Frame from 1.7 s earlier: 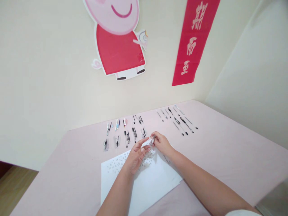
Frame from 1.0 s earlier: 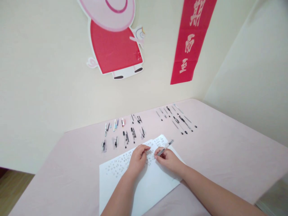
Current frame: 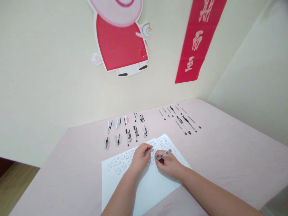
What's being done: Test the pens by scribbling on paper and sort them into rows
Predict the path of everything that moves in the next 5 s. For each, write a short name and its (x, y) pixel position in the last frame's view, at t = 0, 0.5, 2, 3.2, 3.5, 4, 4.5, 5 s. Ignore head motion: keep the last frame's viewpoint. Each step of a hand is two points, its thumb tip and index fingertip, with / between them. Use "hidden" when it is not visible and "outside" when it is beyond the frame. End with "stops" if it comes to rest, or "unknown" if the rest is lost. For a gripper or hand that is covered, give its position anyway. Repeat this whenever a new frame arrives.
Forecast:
grey and white gel pen: (164, 155) (164, 154) (164, 154) (155, 144) (155, 147) (152, 141) stops
left hand: (147, 153)/(152, 149) (147, 153)/(153, 149) (147, 153)/(153, 149) (154, 151)/(154, 143) (160, 161)/(159, 147) (158, 156)/(157, 146) (156, 155)/(156, 146) (156, 155)/(156, 146)
right hand: (159, 162)/(157, 162) (160, 162)/(158, 163) (161, 162)/(158, 162) (154, 141)/(150, 134) (154, 141)/(149, 136) (155, 141)/(150, 133) (154, 142)/(155, 144) (154, 142)/(151, 139)

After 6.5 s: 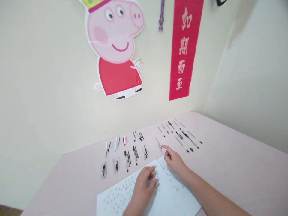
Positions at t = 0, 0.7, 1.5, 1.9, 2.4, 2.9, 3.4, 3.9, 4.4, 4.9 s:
grey and white gel pen: (160, 146) (158, 138) (156, 132) stops
left hand: (155, 181)/(156, 169) (153, 179)/(156, 170) (153, 179)/(156, 171) (153, 179)/(156, 171) (152, 180)/(156, 171) (153, 180)/(157, 172) (153, 179)/(157, 173) (153, 178)/(156, 172) (139, 164)/(142, 160) (138, 163)/(142, 163)
right hand: (166, 157)/(160, 147) (163, 142)/(162, 138) (160, 137)/(158, 136) (160, 136)/(158, 135) (160, 136)/(158, 135) (158, 159)/(156, 160) (157, 155)/(155, 157) (153, 154)/(151, 153) (144, 160)/(144, 153) (142, 159)/(144, 153)

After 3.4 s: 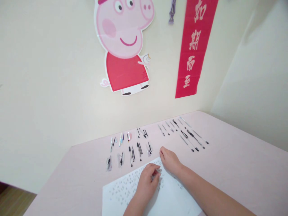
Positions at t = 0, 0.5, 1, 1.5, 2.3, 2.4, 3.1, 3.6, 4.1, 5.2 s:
clear pen barrel: (148, 149) (148, 149) (148, 149) (148, 149) (148, 151) (148, 152) (143, 158) (140, 161) stops
left hand: (157, 175)/(161, 169) (157, 174)/(161, 169) (144, 160)/(146, 156) (143, 159)/(147, 159) (141, 160)/(141, 158) (140, 160)/(141, 158) (143, 158)/(141, 156) (143, 159)/(141, 157) (144, 160)/(141, 158) (143, 161)/(142, 159)
right hand: (161, 152)/(160, 154) (158, 151)/(155, 150) (148, 156)/(148, 149) (147, 156)/(148, 149) (148, 157)/(149, 154) (148, 157)/(149, 153) (143, 168)/(143, 159) (154, 148)/(149, 146) (153, 152)/(149, 150) (152, 151)/(148, 149)

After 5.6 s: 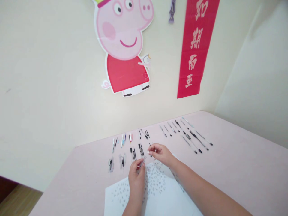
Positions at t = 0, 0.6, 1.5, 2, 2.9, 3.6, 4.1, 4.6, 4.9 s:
right hand: (149, 153)/(148, 152) (148, 157)/(150, 158) (150, 151)/(150, 154) (152, 156)/(149, 156) (151, 153)/(149, 154) (149, 151)/(150, 153) (147, 155)/(148, 155) stops

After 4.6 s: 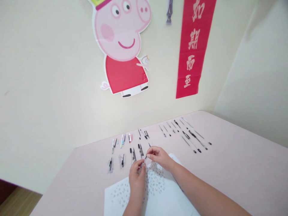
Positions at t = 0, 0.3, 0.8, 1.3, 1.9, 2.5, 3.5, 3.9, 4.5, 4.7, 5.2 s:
black ink refill: (150, 145) (150, 145) (150, 145) (150, 145) (151, 149) (146, 146) (151, 149) (150, 150) (148, 155) (148, 156) (147, 157)
right hand: (146, 156)/(148, 156) (146, 157)/(148, 156) (146, 157)/(148, 156) (155, 151)/(153, 152) (154, 154)/(154, 153) (152, 152)/(151, 154) (148, 156)/(144, 157) (147, 156)/(142, 158) (146, 154)/(141, 157) stops

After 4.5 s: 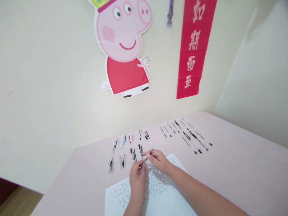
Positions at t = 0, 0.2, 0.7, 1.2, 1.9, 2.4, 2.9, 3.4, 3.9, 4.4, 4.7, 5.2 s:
right hand: (147, 155)/(142, 157) (147, 153)/(142, 156) (148, 153)/(142, 157) (150, 153)/(145, 155) (152, 153)/(151, 146) (154, 152)/(150, 148) (154, 151)/(151, 153) (152, 148)/(152, 145) (152, 145)/(152, 144) (152, 146)/(152, 144) (150, 148)/(150, 146) (151, 147)/(150, 145)

